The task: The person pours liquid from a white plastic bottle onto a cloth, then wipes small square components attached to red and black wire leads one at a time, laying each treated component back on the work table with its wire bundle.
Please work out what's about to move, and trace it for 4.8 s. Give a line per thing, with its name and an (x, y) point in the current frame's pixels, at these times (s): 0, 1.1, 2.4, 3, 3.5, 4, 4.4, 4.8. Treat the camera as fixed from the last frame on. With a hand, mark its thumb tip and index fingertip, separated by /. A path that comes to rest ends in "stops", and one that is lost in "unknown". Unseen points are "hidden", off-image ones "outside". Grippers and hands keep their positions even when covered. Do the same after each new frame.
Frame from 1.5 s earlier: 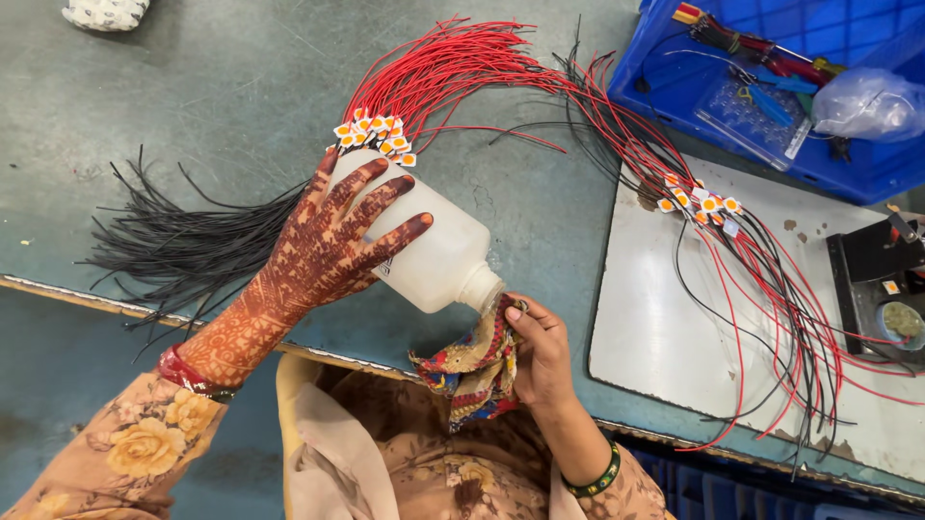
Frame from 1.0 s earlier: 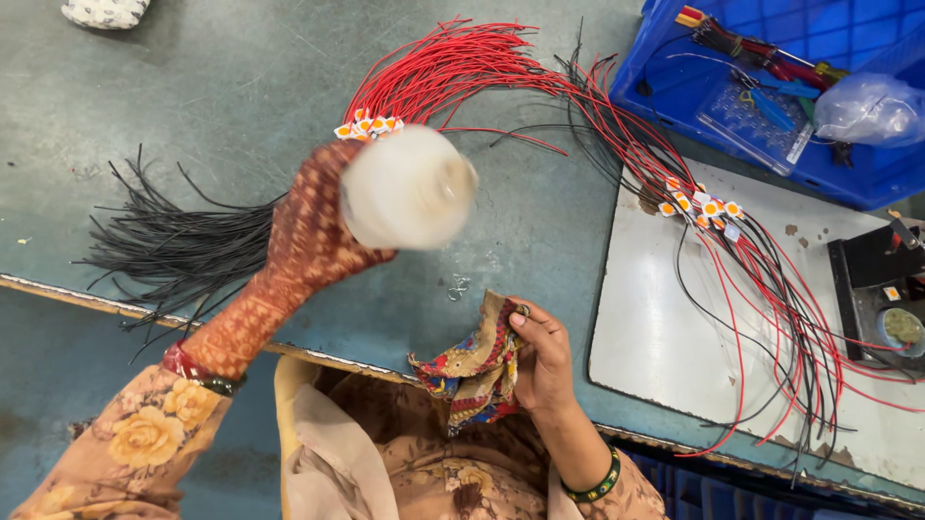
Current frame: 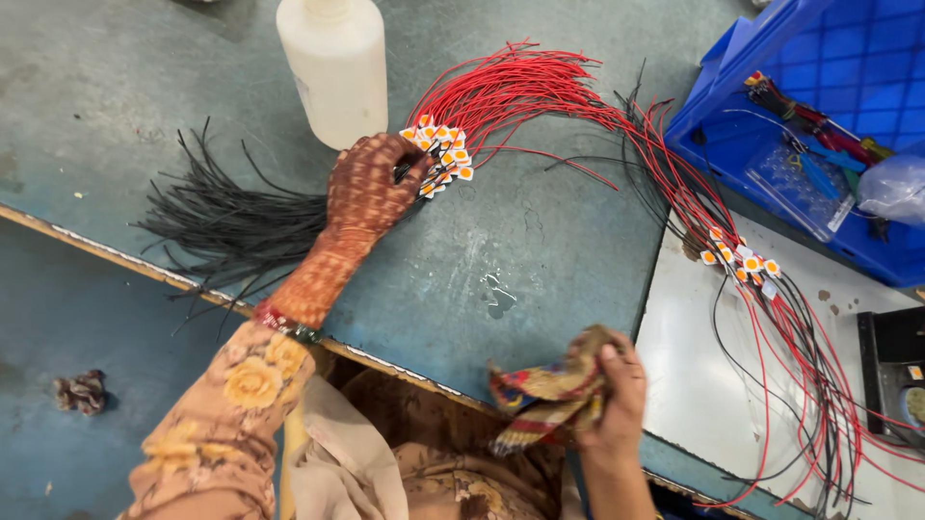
multicolored patterned cloth: (556, 393) (591, 402) (564, 403) (581, 389) (573, 380) (553, 379) (567, 379) (542, 354)
square LED chip with red and black leads: hidden (501, 322) (553, 338) (550, 339) (551, 337) (543, 341) (532, 325) (514, 337)
left hand: (432, 154)/(413, 132) (467, 341)/(495, 322) (539, 364)/(539, 334) (533, 358)/(540, 332) (540, 350)/(538, 333) (532, 358)/(528, 340) (527, 336)/(526, 318) (516, 356)/(507, 335)
right hand: (605, 353)/(596, 338) (617, 361)/(613, 350) (561, 351)/(567, 340) (606, 329)/(619, 317) (586, 339)/(594, 328) (555, 352)/(557, 339) (584, 333)/(585, 325) (525, 313)/(530, 301)

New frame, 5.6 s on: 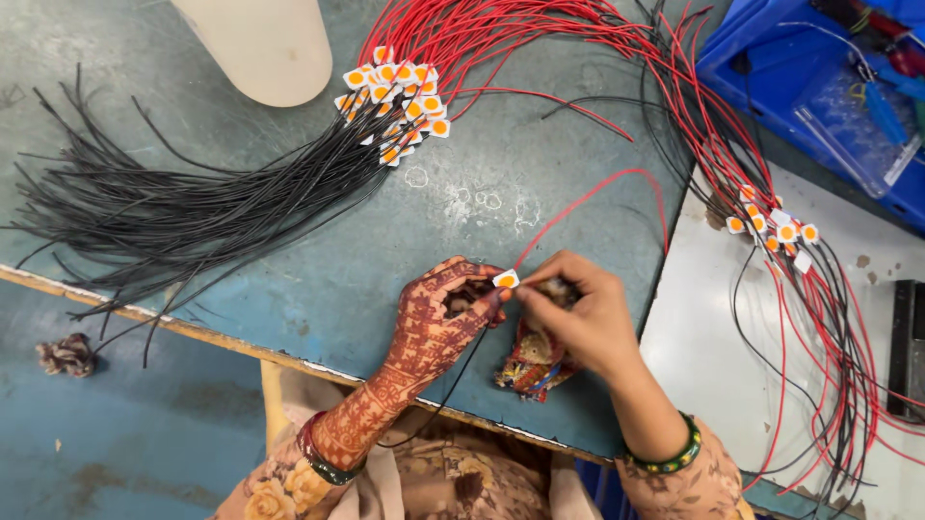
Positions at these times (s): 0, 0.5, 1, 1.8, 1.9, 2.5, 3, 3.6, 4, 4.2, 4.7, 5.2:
multicolored patterned cloth: (538, 344) (536, 354) (534, 352) (530, 356) (524, 358) (552, 337) (525, 351) (539, 346) (538, 345) (535, 348) (533, 349) (527, 353)
right hand: (528, 293)/(534, 286) (527, 292)/(539, 284) (528, 289)/(541, 283) (524, 296)/(533, 286) (516, 299)/(526, 289) (562, 276)/(568, 270) (521, 298)/(532, 286) (540, 284)/(551, 275) (539, 293)/(548, 281) (535, 298)/(541, 284) (536, 297)/(541, 282) (524, 305)/(527, 289)

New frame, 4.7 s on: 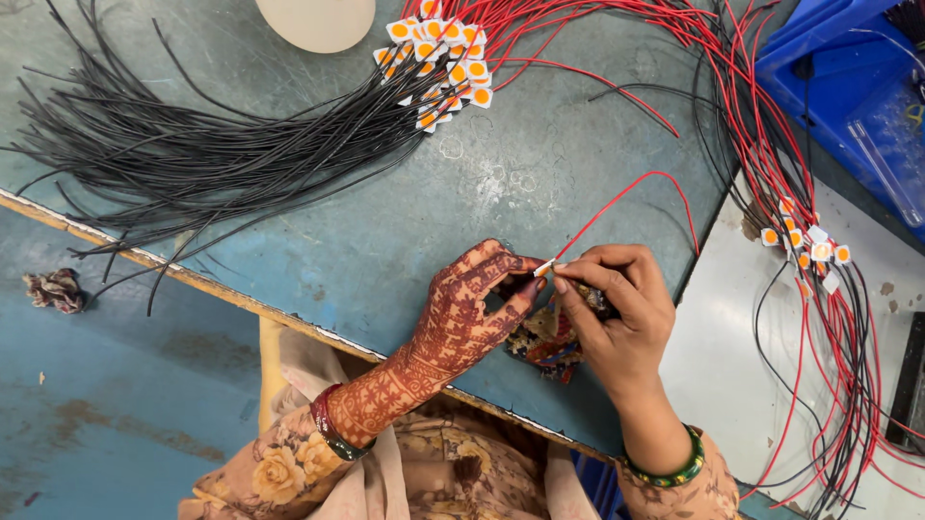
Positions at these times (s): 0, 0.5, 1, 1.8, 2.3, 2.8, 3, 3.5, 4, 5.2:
multicolored patterned cloth: (551, 332) (544, 335) (547, 330) (548, 328) (575, 317) (559, 321) (554, 317) (584, 311) (541, 326) (571, 329)
left hand: (531, 284)/(534, 263) (528, 289)/(540, 256) (527, 291)/(533, 265) (519, 288)/(530, 264) (514, 280)/(521, 261) (522, 289)/(529, 272) (519, 285)/(529, 265) (520, 290)/(526, 264) (523, 292)/(520, 241) (524, 294)/(525, 245)
right hand: (559, 280)/(568, 264) (545, 286)/(552, 270) (551, 277)/(563, 263) (556, 292)/(546, 276) (583, 270)/(592, 257) (562, 271)/(573, 258) (546, 279)/(555, 267) (601, 250)/(610, 240) (543, 274)/(531, 275) (590, 262)/(572, 272)

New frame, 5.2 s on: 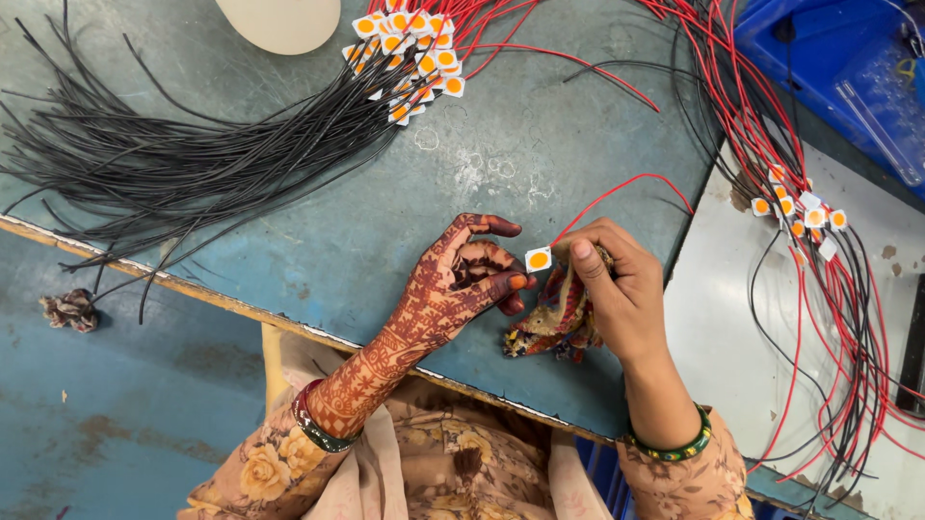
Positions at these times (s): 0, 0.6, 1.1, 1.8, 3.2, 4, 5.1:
multicolored patterned cloth: (561, 311) (541, 333) (555, 305) (558, 320) (609, 303) (596, 315) (605, 310)
square LED chip with red and black leads: (538, 260) (518, 289) (527, 248) (519, 285) (559, 278) (535, 282) (537, 286)
left hand: (513, 278)/(511, 230) (528, 267)/(541, 232) (527, 201)/(570, 204) (516, 228)/(555, 250) (122, 218)/outside (520, 292)/(522, 274) (526, 296)/(527, 283)
right hand: (575, 242)/(560, 254) (533, 276)/(534, 275) (545, 275)/(560, 264) (569, 289)/(570, 280) (608, 275)/(573, 261) (583, 284)/(592, 260) (626, 247)/(635, 233)

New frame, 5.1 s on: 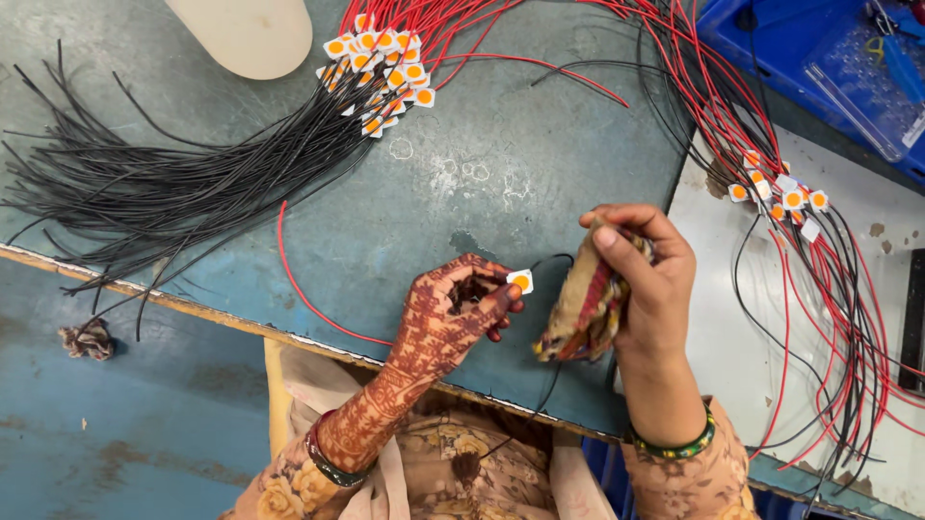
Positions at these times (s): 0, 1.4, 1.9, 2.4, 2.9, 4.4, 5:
multicolored patterned cloth: (585, 300) (554, 325) (554, 332) (544, 321) (539, 326) (732, 434) (848, 451)
square LED chip with red and black leads: (520, 282) (513, 285) (514, 285) (504, 273) (497, 270) (571, 352) hidden
left hand: (510, 292)/(511, 279) (500, 295)/(503, 279) (502, 300)/(499, 279) (497, 288)/(493, 269) (489, 282)/(487, 264) (447, 355)/(486, 288) (777, 64)/(847, 15)
right hand: (601, 237)/(608, 223) (548, 270)/(557, 255) (530, 283)/(550, 259) (537, 279)/(549, 263) (525, 284)/(530, 270) (685, 383)/(684, 373) (879, 362)/(905, 347)

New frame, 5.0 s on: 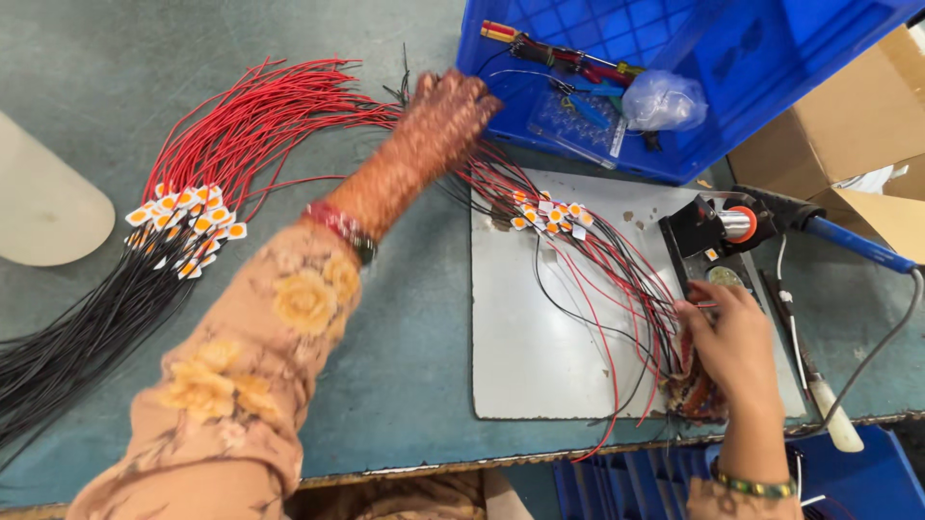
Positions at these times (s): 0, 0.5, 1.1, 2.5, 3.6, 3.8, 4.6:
multicolored patterned cloth: (699, 383) (599, 396) (438, 379) (497, 378) (428, 405) (442, 414) (464, 401)
square LED chip with red and black leads: hidden hidden hidden (281, 284) (319, 370) (327, 372) (393, 371)
left hand: (499, 126)/(520, 88) outside/(586, 425) (427, 425)/(419, 405) (257, 360)/(261, 346) (310, 368)/(314, 331) (322, 399)/(323, 359) (399, 407)/(391, 348)
right hand: (683, 303)/(694, 286) (652, 325)/(652, 310) (457, 367)/(445, 328) (533, 315)/(511, 297) (405, 390)/(389, 370) (402, 388)/(387, 368) (410, 393)/(390, 376)

